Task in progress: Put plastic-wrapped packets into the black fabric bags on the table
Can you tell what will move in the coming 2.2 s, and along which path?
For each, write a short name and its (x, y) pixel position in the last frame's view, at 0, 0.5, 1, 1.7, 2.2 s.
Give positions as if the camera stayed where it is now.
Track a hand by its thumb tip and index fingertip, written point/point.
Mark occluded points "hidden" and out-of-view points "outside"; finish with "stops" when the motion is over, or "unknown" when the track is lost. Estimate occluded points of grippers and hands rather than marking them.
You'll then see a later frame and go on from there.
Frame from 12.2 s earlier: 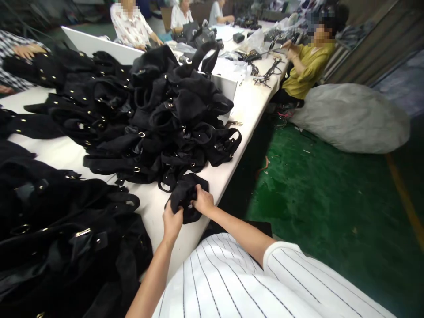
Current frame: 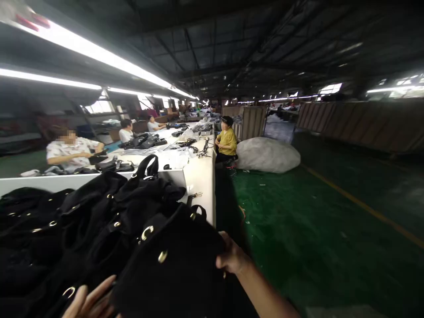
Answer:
black fabric bag: (174, 265) outside outside outside hidden
right hand: (214, 266)/(205, 254) outside outside outside outside

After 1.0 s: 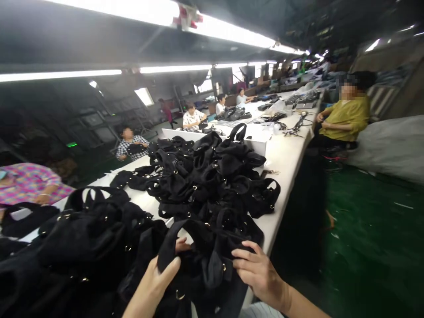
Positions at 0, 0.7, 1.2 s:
black fabric bag: (204, 269) (205, 268) (197, 296)
right hand: (239, 268)/(231, 281) (216, 273)/(222, 268) (218, 275)/(219, 259)

